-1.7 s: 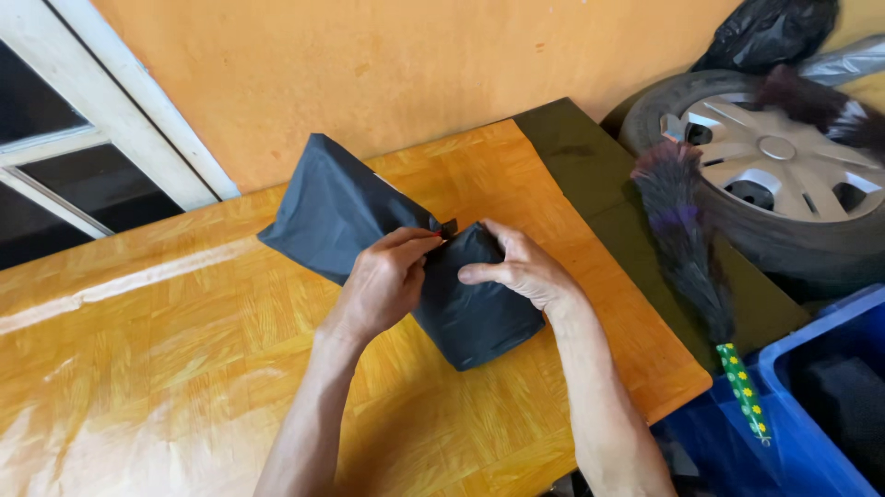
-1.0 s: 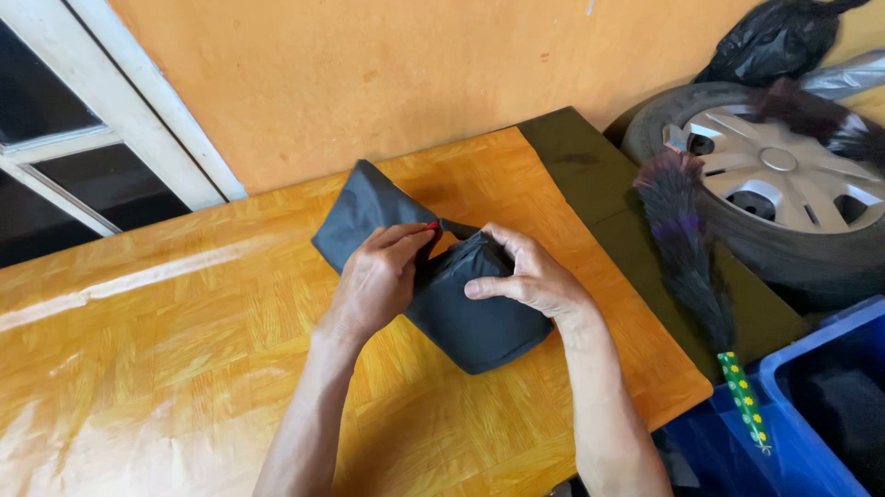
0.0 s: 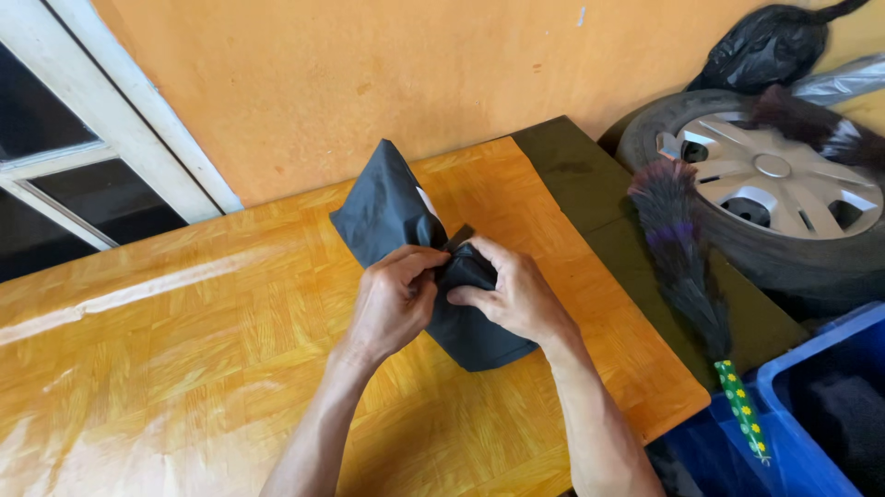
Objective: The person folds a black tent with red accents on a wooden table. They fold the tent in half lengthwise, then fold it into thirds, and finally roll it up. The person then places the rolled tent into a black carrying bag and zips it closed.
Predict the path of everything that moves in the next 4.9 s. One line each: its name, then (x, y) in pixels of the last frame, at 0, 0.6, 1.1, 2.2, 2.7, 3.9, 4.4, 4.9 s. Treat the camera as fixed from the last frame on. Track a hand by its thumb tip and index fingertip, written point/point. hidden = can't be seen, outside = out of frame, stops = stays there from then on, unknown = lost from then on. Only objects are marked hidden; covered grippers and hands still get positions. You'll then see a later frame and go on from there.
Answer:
black carrying bag with red zipper: (386, 207) (398, 216) (380, 219) (364, 227) (372, 228) (364, 238) (398, 175) (409, 179)
folded black tent: (473, 320) (470, 330) (456, 333) (442, 340) (446, 343) (437, 348) (422, 302) (430, 298)
left hand: (428, 279)/(450, 257) (423, 267)/(420, 253) (428, 259)/(421, 248) (419, 264)/(416, 250) (427, 267)/(425, 259) (455, 286)/(434, 269) (424, 259)/(381, 234) (425, 276)/(383, 233)
right hand: (440, 296)/(446, 259) (444, 301)/(447, 258) (435, 299)/(437, 274) (430, 300)/(426, 276) (431, 294)/(430, 280) (435, 283)/(450, 261) (432, 254)/(464, 235) (436, 244)/(467, 228)

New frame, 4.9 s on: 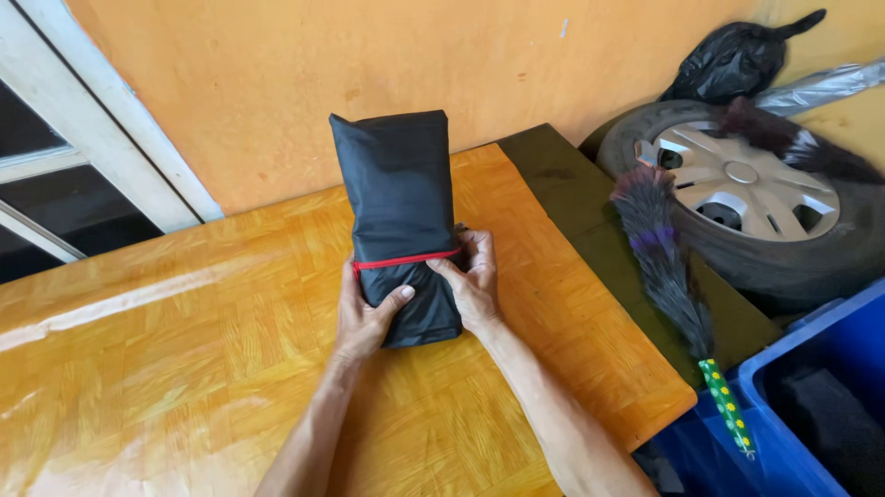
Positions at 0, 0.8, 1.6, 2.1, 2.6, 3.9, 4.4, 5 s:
black carrying bag with red zipper: (397, 186) (391, 191) (380, 220) (413, 192) (415, 195) (358, 176) (387, 185) (391, 218)
folded black tent: (419, 306) (411, 299) (412, 323) (421, 301) (422, 301) (395, 287) (390, 296) (385, 304)
left hand: (414, 284)/(369, 240) (393, 267)/(363, 271) (403, 291)/(370, 265) (398, 279)/(366, 250) (397, 276)/(359, 257) (354, 260)/(347, 258) (367, 270)/(359, 249) (382, 278)/(371, 268)
right hand: (425, 252)/(455, 235) (426, 258)/(448, 244) (417, 293)/(432, 267) (445, 237)/(443, 253) (436, 245)/(441, 252) (439, 272)/(446, 222) (375, 329)/(424, 238) (383, 305)/(394, 267)

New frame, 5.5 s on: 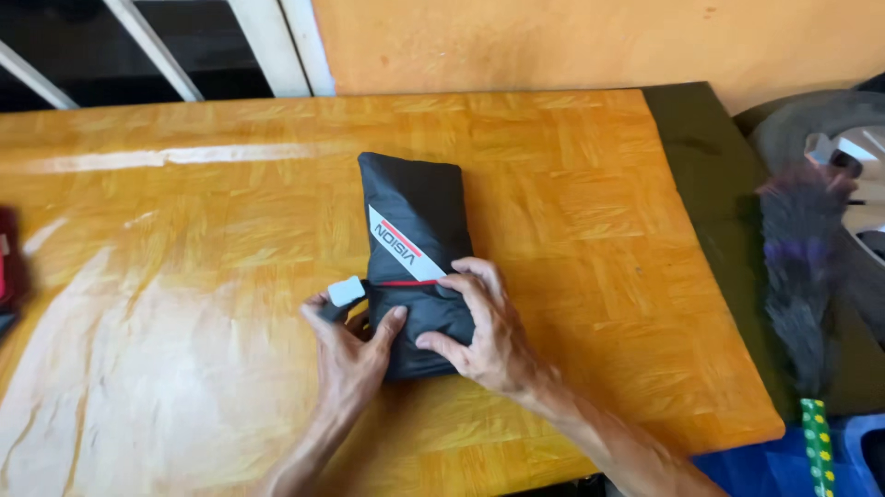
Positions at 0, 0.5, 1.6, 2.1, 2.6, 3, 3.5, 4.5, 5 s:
black carrying bag with red zipper: (416, 221) (418, 254) (445, 244) (409, 237) (408, 243) (412, 229) (413, 230) (403, 204) (434, 242)
folded black tent: (420, 329) (427, 368) (464, 355) (482, 337) (440, 348) (448, 362) (443, 353) (473, 348) (420, 357)
left hand: (405, 311)/(340, 288) (407, 345)/(373, 324) (412, 356)/(389, 348) (416, 362)/(385, 348) (408, 341)/(376, 329) (413, 330)/(370, 303) (400, 321)/(365, 304) (412, 328)/(384, 279) (354, 321)/(361, 298)
right hand: (417, 339)/(437, 280) (423, 379)/(466, 316) (372, 334)/(382, 342) (364, 361)/(367, 366) (464, 337)/(488, 285) (463, 330)/(465, 270) (443, 319)/(479, 299) (466, 349)/(499, 293) (394, 412)/(405, 332)

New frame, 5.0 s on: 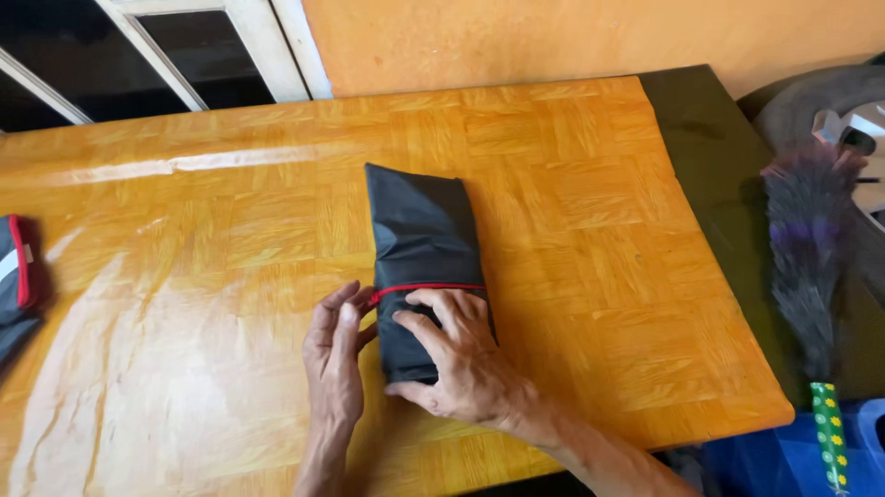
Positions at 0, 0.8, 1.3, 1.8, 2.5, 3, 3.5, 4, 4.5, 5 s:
black carrying bag with red zipper: (423, 231) (412, 230) (412, 230) (412, 230) (417, 230) (407, 253) (404, 302) (395, 186) (412, 193) (360, 220)
folded black tent: (412, 342) (408, 348) (411, 346) (413, 347) (437, 335) (429, 343) (429, 328) (429, 316) (450, 308) (462, 319)
left hand: (348, 309)/(355, 288) (386, 314)/(381, 288) (384, 308)/(379, 292) (377, 307)/(378, 295) (412, 321)/(377, 292) (407, 359)/(378, 328) (435, 357)/(412, 327) (368, 269)/(347, 251) (414, 304)/(385, 258) (418, 308)/(399, 255)
right hand: (389, 396)/(395, 317) (381, 384)/(389, 323) (403, 375)/(385, 319) (378, 381)/(386, 316) (457, 305)/(486, 260) (454, 333)/(472, 286) (448, 376)/(451, 351) (447, 319)/(476, 247) (462, 320)/(491, 274) (443, 339)/(499, 288)

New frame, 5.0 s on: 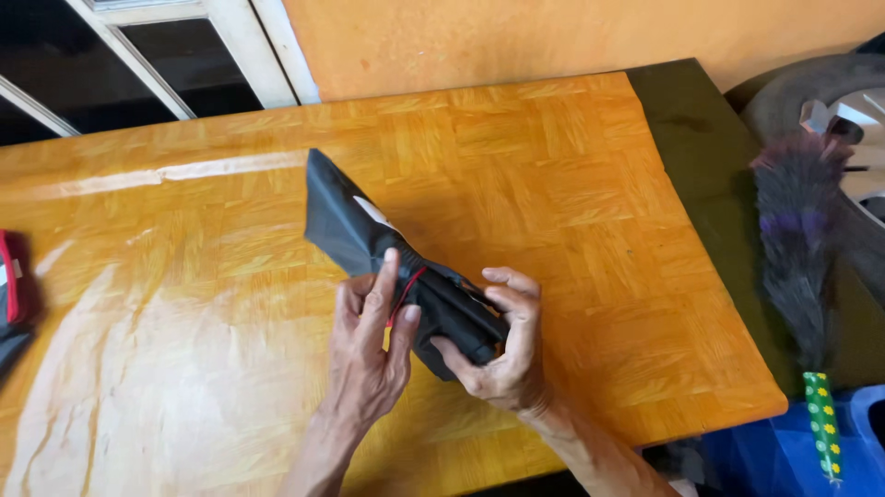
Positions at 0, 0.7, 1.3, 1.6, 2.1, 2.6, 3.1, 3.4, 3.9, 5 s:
black carrying bag with red zipper: (350, 224) (281, 240) (301, 233) (305, 235) (309, 242) (305, 240) (372, 212) (429, 216) (435, 218) (369, 248)
folded black tent: (454, 320) (418, 325) (405, 336) (403, 344) (405, 354) (402, 353) (439, 333) (466, 301) (475, 301) (465, 320)
left hand: (410, 310)/(390, 258) (377, 340)/(401, 293) (400, 324)/(381, 307) (398, 327)/(393, 313) (409, 337)/(419, 301) (407, 327)/(416, 293) (440, 293)/(420, 221) (415, 249)/(392, 261) (418, 257)/(423, 253) (442, 345)/(445, 301)
right hand: (436, 341)/(490, 289) (407, 337)/(418, 297) (403, 319)/(409, 288) (408, 323)/(398, 299) (412, 318)/(404, 308) (411, 326)/(412, 316) (469, 277)/(483, 266) (504, 261)/(507, 254) (440, 348)/(443, 278) (441, 329)/(433, 312)

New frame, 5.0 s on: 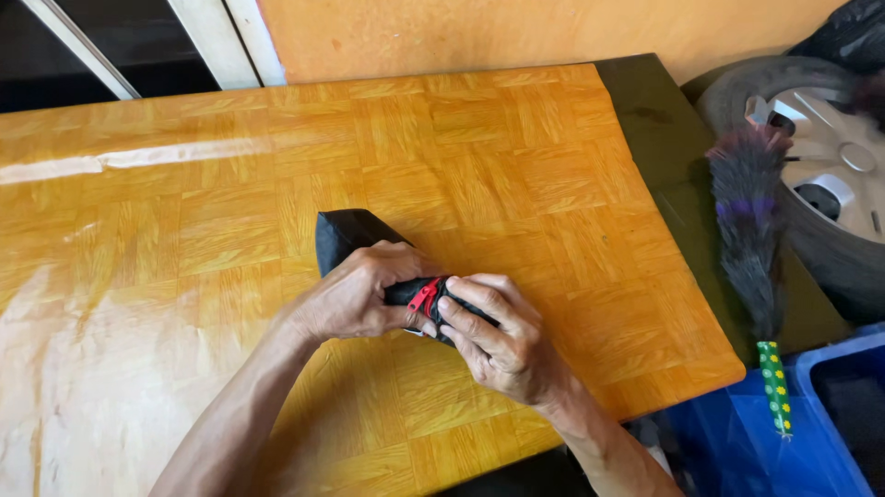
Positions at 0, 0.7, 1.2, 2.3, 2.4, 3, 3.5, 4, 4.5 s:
black carrying bag with red zipper: (359, 242) (363, 241) (368, 237) (410, 189) (409, 184) (405, 166) (424, 150) (403, 221) (414, 203)
folded black tent: (467, 312) (466, 313) (473, 309) (450, 266) (446, 263) (442, 251) (445, 258) (403, 287) (418, 284)
left hand: (441, 339)/(441, 294) (436, 339)/(446, 286) (439, 337)/(451, 277) (402, 258)/(399, 255) (399, 252)/(396, 247) (384, 217)/(379, 234) (407, 235)/(377, 223) (423, 265)/(394, 211) (423, 270)/(399, 224)
right hand: (443, 323)/(435, 305) (438, 325)/(435, 306) (445, 311)/(445, 297) (413, 279)/(430, 257) (406, 270)/(424, 252) (390, 282)/(408, 243) (457, 206)/(470, 174) (421, 284)/(426, 251) (428, 275)/(435, 236)

